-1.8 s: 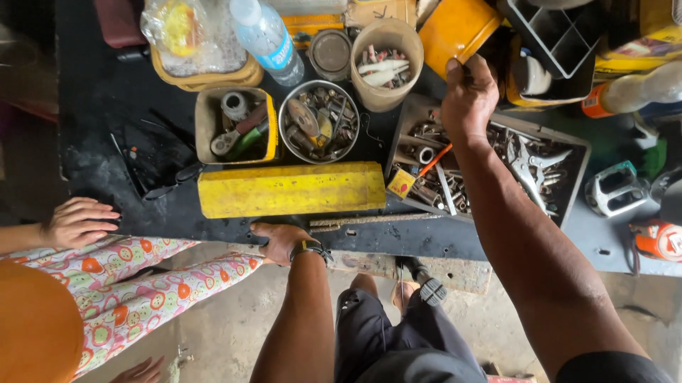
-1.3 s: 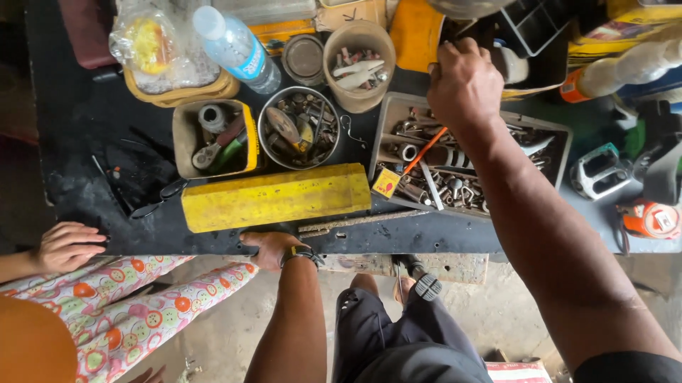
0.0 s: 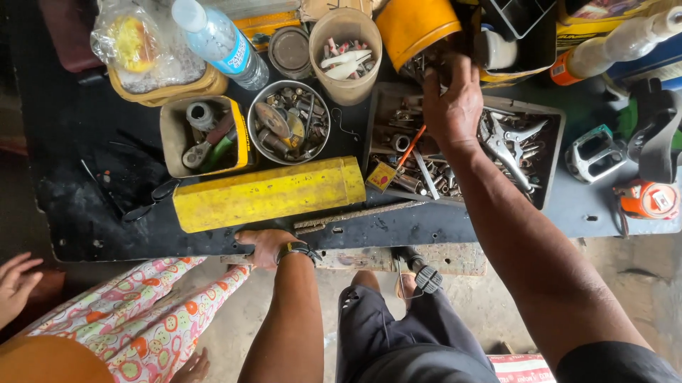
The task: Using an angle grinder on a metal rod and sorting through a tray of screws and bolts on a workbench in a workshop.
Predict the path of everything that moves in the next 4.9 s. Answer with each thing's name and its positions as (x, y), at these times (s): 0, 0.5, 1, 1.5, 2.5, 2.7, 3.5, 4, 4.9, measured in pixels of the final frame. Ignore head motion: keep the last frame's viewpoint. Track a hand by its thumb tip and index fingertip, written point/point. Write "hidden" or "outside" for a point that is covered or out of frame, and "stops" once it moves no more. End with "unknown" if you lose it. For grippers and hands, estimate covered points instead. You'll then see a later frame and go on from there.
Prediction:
yellow cylindrical can: (418, 28) (418, 28) (418, 28) (418, 28) (432, 10) (429, 13) (440, 14) (437, 9) outside
bunch of rusty metal tools: (426, 66) (426, 67) (430, 69) (437, 88) (455, 72) (443, 68) hidden hidden hidden
left hand: (269, 255)/(232, 242) (270, 255)/(233, 243) (269, 249)/(244, 246) (255, 235)/(248, 239) (428, 61)/outside (419, 59)/outside (436, 54)/outside (429, 45)/outside (463, 27)/outside
right hand: (432, 70)/(441, 62) (424, 79)/(432, 89) (437, 79)/(441, 84) (474, 143)/(457, 157) (429, 109)/(449, 77) (418, 97)/(452, 64) (439, 84)/(435, 59) (411, 92)/(439, 51) (418, 54)/(454, 8)

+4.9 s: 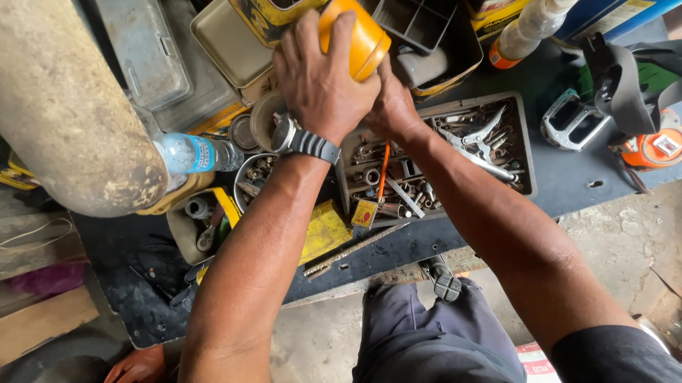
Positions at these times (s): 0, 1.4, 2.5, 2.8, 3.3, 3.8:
yellow cylindrical can: (357, 40) (321, 131) (362, 141) (368, 145) stops
ribbed metal rod (rebar): (356, 248) (356, 248) (356, 248) (356, 248) (368, 234) (394, 293)
bunch of rusty metal tools: hidden (341, 134) (363, 137) (369, 139) stops
left hand: (372, 66)/(345, 17) (335, 139)/(285, 128) (346, 154)/(337, 157) (347, 261)/(343, 251) (339, 265)/(334, 254) (389, 345)/(389, 349)
right hand: (346, 99)/(361, 51) (376, 126)/(375, 105) (492, 199)/(491, 195) (505, 265)/(504, 259) (554, 313)/(557, 304) outside/(539, 375)

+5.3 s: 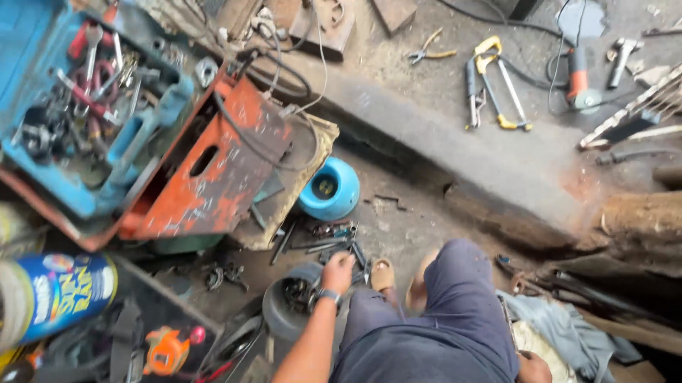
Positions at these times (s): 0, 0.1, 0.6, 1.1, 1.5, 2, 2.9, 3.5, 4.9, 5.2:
ribbed metal rod (rebar): hidden hidden (551, 167) (633, 32) (572, 62) (546, 90) (464, 71) (397, 56) hidden (314, 381)
left hand: (352, 257)/(350, 255) (385, 210)/(380, 207) (385, 112)/(377, 126) outside outside outside outside outside unknown
right hand: (514, 350)/(519, 350) (513, 317)/(518, 316) (573, 183)/(566, 193) (636, 43)/(635, 53) (573, 69)/(584, 91) (528, 100)/(517, 106) (374, 35)/(357, 44) (374, 66)/(387, 46) (340, 295)/(328, 283) (322, 379)/(325, 379)

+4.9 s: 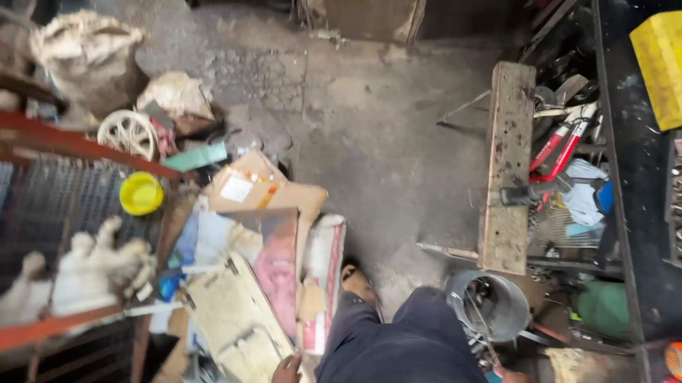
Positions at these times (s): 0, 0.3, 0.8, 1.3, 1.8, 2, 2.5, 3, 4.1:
ribbed metal rod (rebar): hidden (469, 263) (521, 37) (494, 12) (420, 129) (399, 163) (460, 129) (443, 161) (311, 92)
right hand: (490, 362)/(502, 361) (473, 283)/(466, 279) (558, 32)/(516, 48) (504, 11)/(483, 23) (385, 172)/(379, 191) (393, 158)/(384, 174) (453, 128)/(445, 135) (436, 158)/(430, 162) (308, 89)/(299, 82)

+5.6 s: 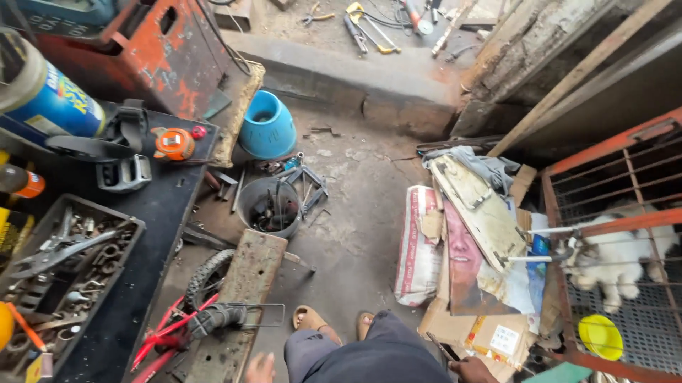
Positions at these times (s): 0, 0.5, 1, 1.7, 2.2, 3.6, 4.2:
ribbed metal rod (rebar): (445, 353) hidden hidden (344, 200) (267, 201) (207, 261) (169, 273)
left hand: (272, 349)/(267, 348) (270, 344)/(267, 346) (268, 309)/(266, 306) (222, 298)/(240, 279) (174, 268)/(195, 232) (193, 278)/(199, 263) (193, 274)/(173, 261)

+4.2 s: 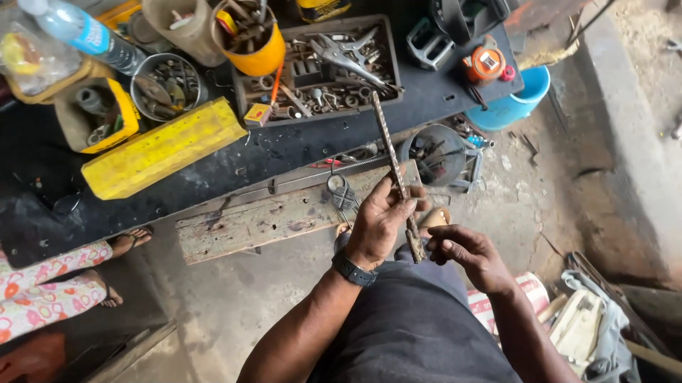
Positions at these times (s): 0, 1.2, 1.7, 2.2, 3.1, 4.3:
ribbed metal rod (rebar): (396, 176) (407, 181) (402, 180) (419, 176) (381, 186) (369, 170)
left hand: (414, 201)/(405, 168) (425, 217)/(420, 179) (421, 211)/(412, 180) (431, 223)/(425, 187) (381, 213)/(396, 186) (369, 204)/(374, 185)
right hand: (441, 243)/(430, 231) (415, 270)/(416, 248) (436, 225)/(430, 227) (425, 162)/(422, 164) (415, 179)/(413, 182) (374, 239)/(366, 226)

